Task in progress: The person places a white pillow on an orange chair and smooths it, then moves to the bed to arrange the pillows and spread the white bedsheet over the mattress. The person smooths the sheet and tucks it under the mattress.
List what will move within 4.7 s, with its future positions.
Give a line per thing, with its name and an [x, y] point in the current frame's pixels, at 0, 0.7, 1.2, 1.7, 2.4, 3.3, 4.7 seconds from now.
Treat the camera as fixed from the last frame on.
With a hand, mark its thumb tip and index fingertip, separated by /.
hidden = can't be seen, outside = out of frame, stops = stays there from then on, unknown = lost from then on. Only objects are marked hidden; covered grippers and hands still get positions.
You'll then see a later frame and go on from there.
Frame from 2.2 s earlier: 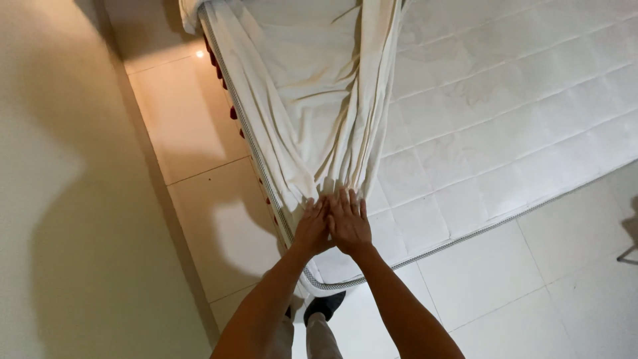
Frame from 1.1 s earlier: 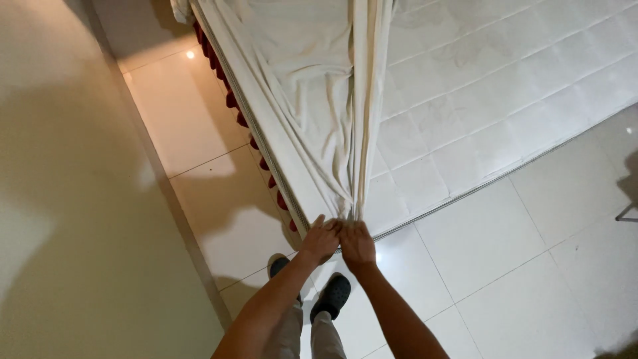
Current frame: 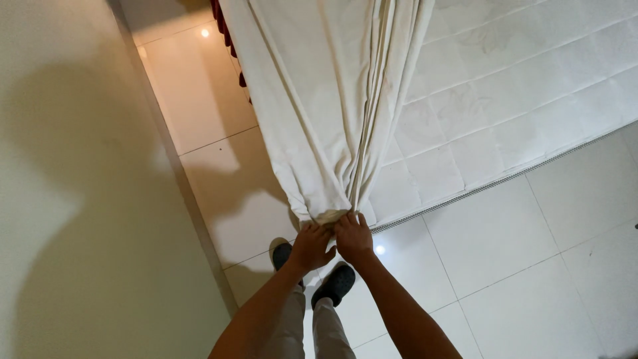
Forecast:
white bedsheet: [324, 70] [325, 74] [336, 63] [343, 63] [334, 70] outside outside
left hand: [335, 247]/[333, 231] [342, 222]/[345, 202] [345, 253]/[353, 234] [353, 248]/[358, 234] [336, 228]/[328, 202] [511, 177]/[488, 141] outside
right hand: [337, 241]/[338, 227] [354, 214]/[360, 194] [361, 243]/[374, 227] [369, 241]/[369, 223] [361, 210]/[382, 194] [518, 176]/[532, 154] outside

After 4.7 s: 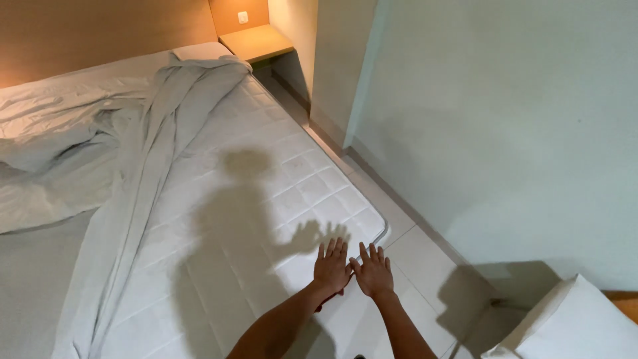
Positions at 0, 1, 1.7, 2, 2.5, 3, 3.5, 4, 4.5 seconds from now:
white bedsheet: [115, 214] [115, 214] [115, 214] [115, 214] [115, 214] [115, 214] [115, 214] [115, 214] [127, 106]
left hand: [351, 264]/[344, 243] [378, 148]/[362, 139] [370, 124]/[354, 122] [353, 119]/[336, 117] [316, 86]/[301, 86] [268, 68]/[253, 70] [219, 62]/[204, 57] [180, 59]/[165, 57] [156, 74]/[141, 71]
right hand: [351, 260]/[363, 242] [380, 146]/[382, 133] [372, 109]/[366, 101] [353, 108]/[344, 100] [319, 77]/[312, 69] [270, 59]/[261, 49] [224, 49]/[212, 37] [186, 54]/[173, 45] [157, 75]/[146, 68]

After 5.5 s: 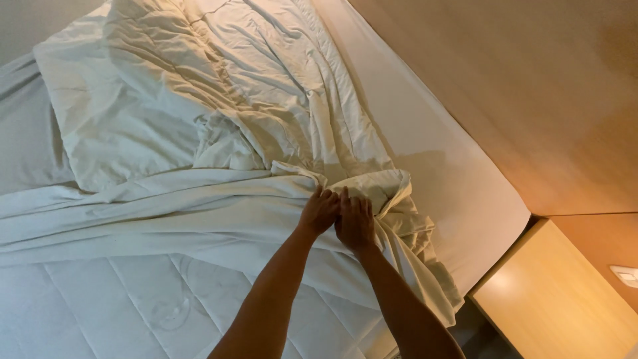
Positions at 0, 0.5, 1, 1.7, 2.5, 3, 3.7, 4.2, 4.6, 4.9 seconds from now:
white bedsheet: [189, 211] [169, 218] [147, 235] [141, 253] [133, 320] outside [129, 358] [129, 358] [151, 345] [150, 340]
left hand: [338, 208]/[341, 197] [331, 221]/[337, 200] [314, 274]/[321, 250] outside/[291, 345] outside outside outside outside outside/[212, 347] outside/[210, 346]
right hand: [339, 215]/[345, 187] [341, 226]/[340, 201] [324, 277]/[325, 249] outside/[296, 346] outside outside outside outside outside outside

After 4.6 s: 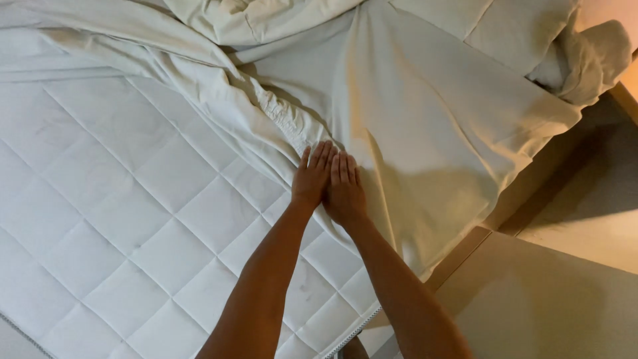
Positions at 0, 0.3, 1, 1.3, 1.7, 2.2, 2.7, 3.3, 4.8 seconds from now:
white bedsheet: [294, 105] [289, 105] [262, 131] [236, 185] [193, 248] [159, 305] [167, 327] [173, 340] [155, 267]
left hand: [327, 172]/[333, 148] [324, 171]/[327, 150] [313, 242]/[314, 215] [300, 302]/[301, 273] outside/[277, 349] outside outside outside outside
right hand: [325, 189]/[338, 159] [329, 184]/[331, 157] [324, 257]/[319, 226] [310, 311]/[309, 280] outside/[286, 355] outside outside outside outside

